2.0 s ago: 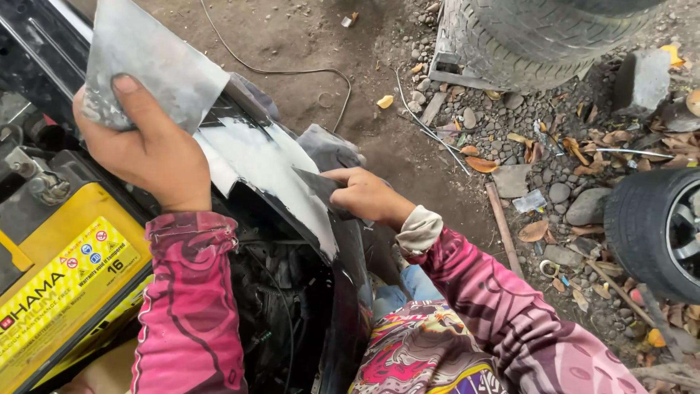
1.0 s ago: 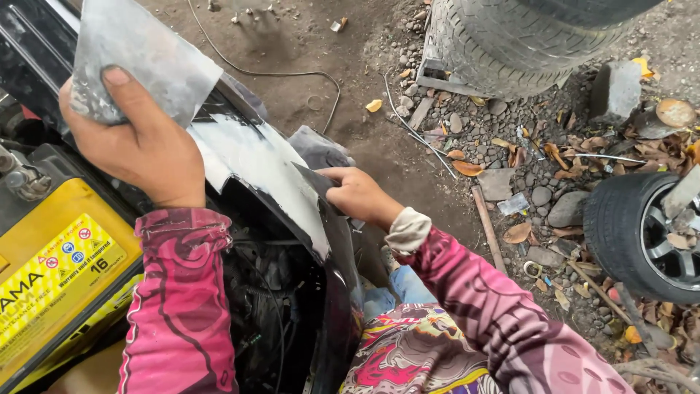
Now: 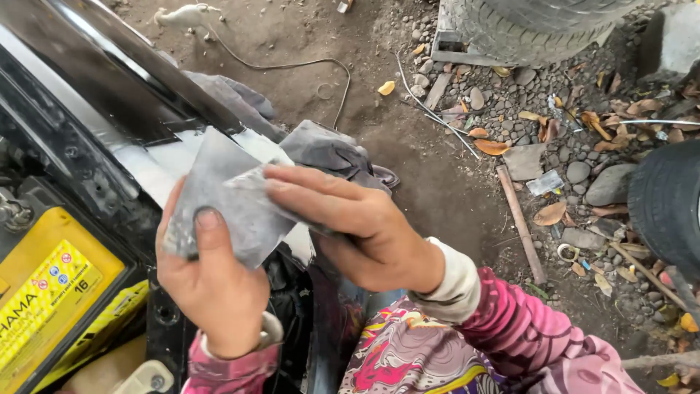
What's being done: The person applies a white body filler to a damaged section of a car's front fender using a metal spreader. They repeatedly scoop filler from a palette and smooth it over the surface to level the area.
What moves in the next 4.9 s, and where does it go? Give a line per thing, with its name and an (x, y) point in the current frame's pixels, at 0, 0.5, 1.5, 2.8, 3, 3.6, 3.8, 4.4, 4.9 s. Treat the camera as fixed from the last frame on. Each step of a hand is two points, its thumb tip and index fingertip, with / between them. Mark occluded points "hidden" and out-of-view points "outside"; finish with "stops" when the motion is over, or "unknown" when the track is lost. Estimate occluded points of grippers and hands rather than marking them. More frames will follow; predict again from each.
metal putty spreader: (227, 199) (255, 65) (102, 337) (91, 338) (102, 329) (106, 334) (102, 336) (95, 343) (80, 356)
metal putty spreader: (279, 197) (322, 77) (284, 161) (212, 168) (204, 157) (215, 137) (188, 133) (209, 144) (230, 143)
left hand: (191, 210)/(166, 185) (250, 73)/(225, 57) (65, 353)/(56, 327) (58, 367)/(44, 358) (72, 360)/(60, 354) (80, 366)/(75, 365) (78, 365)/(73, 366) (69, 375)/(65, 373) (59, 390)/(51, 392)
right hand: (335, 220)/(291, 177) (348, 116)/(302, 84) (297, 168)/(271, 160) (266, 171)/(208, 190) (255, 162)/(211, 185) (272, 131)/(222, 160) (241, 128)/(192, 155) (248, 140)/(217, 168) (267, 134)/(241, 167)

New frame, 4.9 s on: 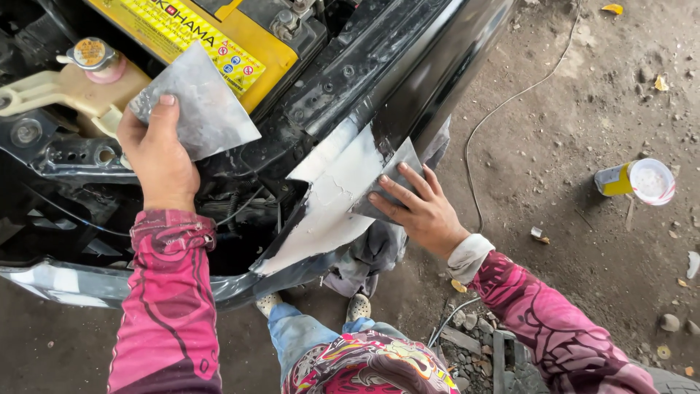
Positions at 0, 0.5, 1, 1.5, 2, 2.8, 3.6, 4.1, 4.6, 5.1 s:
metal putty spreader: (195, 104) (315, 266) (281, 256) (213, 113) (207, 111) (328, 275) (205, 147) (209, 122) (214, 125) (215, 121)
metal putty spreader: (394, 184) (373, 279) (378, 264) (361, 172) (375, 182) (378, 292) (385, 243) (344, 215) (340, 207) (333, 225)
left hand: (166, 98)/(166, 90) (290, 272)/(289, 247) (255, 275)/(244, 250) (184, 111)/(186, 103) (182, 107)/(184, 100) (299, 281)/(291, 258) (172, 155)/(171, 143) (183, 116)/(188, 112) (185, 114)/(192, 115) (187, 112)/(195, 111)
right hand: (407, 214)/(370, 198) (401, 302)/(371, 269) (396, 295)/(350, 272) (375, 205)/(328, 196) (385, 208)/(343, 205) (390, 320)/(375, 283) (376, 291)/(358, 269) (346, 257)/(317, 247) (337, 246)/(310, 237) (329, 266)/(305, 251)

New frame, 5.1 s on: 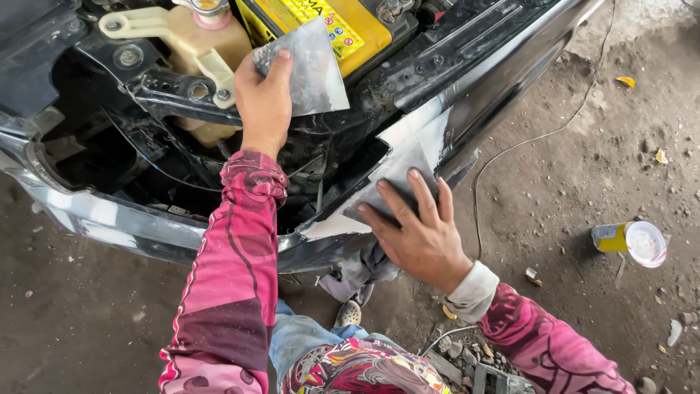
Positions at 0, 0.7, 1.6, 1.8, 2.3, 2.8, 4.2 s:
metal putty spreader: (394, 189) (382, 195) (394, 189) (395, 196) (402, 182) (418, 161) (416, 147)
right hand: (378, 229)/(364, 207) (368, 236)/(352, 213) (379, 224)/(362, 203) (381, 231)/(368, 206) (387, 219)/(370, 197) (403, 212)/(385, 189) (415, 181)/(378, 168)

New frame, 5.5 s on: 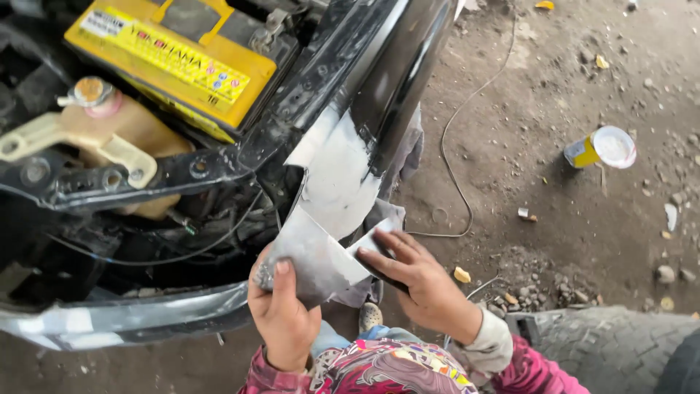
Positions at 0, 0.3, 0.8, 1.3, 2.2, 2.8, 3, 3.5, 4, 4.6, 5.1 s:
metal putty spreader: (308, 259) (321, 256) (204, 141) (225, 145) (227, 144) (229, 138) (228, 139) (231, 137) (223, 131) (227, 128) (224, 125)
metal putty spreader: (378, 252) (365, 279) (386, 205) (368, 169) (358, 158) (381, 147) (373, 175) (347, 166) (328, 148) (351, 182) (305, 177)
left hand: (283, 265)/(285, 244) (322, 273)/(321, 252) (189, 121)/(196, 114) (211, 129)/(214, 125) (211, 128)/(215, 123) (211, 123)/(216, 119) (213, 123)/(217, 118) (215, 122)/(217, 119) (208, 117)/(214, 113) (210, 114)/(216, 111) (206, 109)/(214, 100)
right hand: (397, 282)/(362, 250) (370, 313)/(348, 284) (391, 212)/(388, 192) (367, 164)/(365, 164) (360, 148)/(362, 152) (381, 148)/(381, 146) (374, 169)/(373, 148) (346, 163)/(344, 147) (334, 150)/(335, 127) (351, 179)/(348, 168) (298, 178)/(302, 163)

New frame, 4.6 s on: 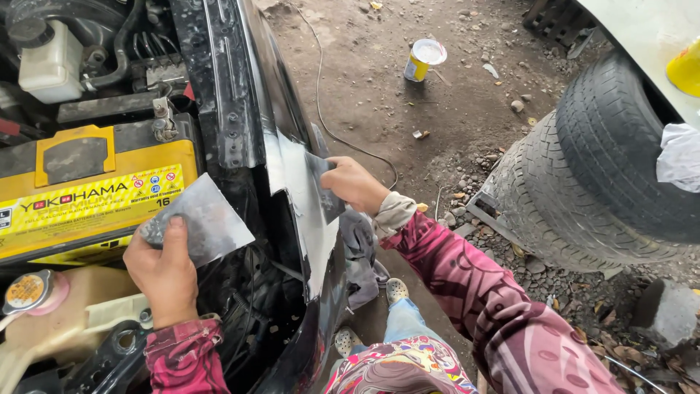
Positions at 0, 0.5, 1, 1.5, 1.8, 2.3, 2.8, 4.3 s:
metal putty spreader: (324, 186) (303, 197) (337, 191) (307, 206) (311, 202) (336, 194) (311, 207) (354, 206)
left hand: (177, 221)/(177, 218) (172, 219)/(169, 209) (170, 220)/(168, 211) (172, 217)/(169, 209) (166, 217)/(165, 208) (165, 219)/(163, 208) (168, 216)/(169, 211) (157, 232)/(152, 217)
right hand: (322, 183)/(311, 179) (301, 200)/(290, 191) (335, 186)/(324, 179) (304, 209)/(294, 200) (315, 199)/(308, 193) (337, 193)/(325, 180) (311, 215)/(299, 194) (358, 213)/(340, 194)

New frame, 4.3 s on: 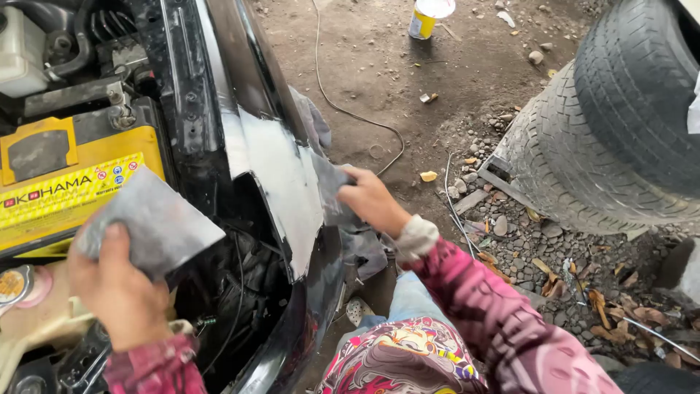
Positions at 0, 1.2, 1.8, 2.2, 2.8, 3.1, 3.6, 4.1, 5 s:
metal putty spreader: (151, 222) (166, 227) (165, 228) (163, 228) (166, 226) (168, 224) (203, 225) (263, 205) (161, 232)
metal putty spreader: (335, 190) (308, 205) (304, 222) (322, 182) (324, 176) (302, 189) (286, 198) (335, 191) (372, 198)
left hand: (116, 230)/(112, 215) (140, 227)/(138, 218) (139, 228)/(136, 217) (137, 228)/(134, 218) (137, 226)/(136, 215) (139, 225)/(136, 214) (166, 242)/(164, 226) (253, 215)/(244, 196) (141, 232)/(129, 215)
right hand: (339, 199)/(320, 178) (314, 209)/(296, 184) (314, 233)/(298, 198) (323, 189)/(307, 166) (322, 176)/(306, 153) (304, 192)/(290, 161) (304, 218)/(255, 168) (349, 237)/(300, 218) (376, 203)/(364, 182)

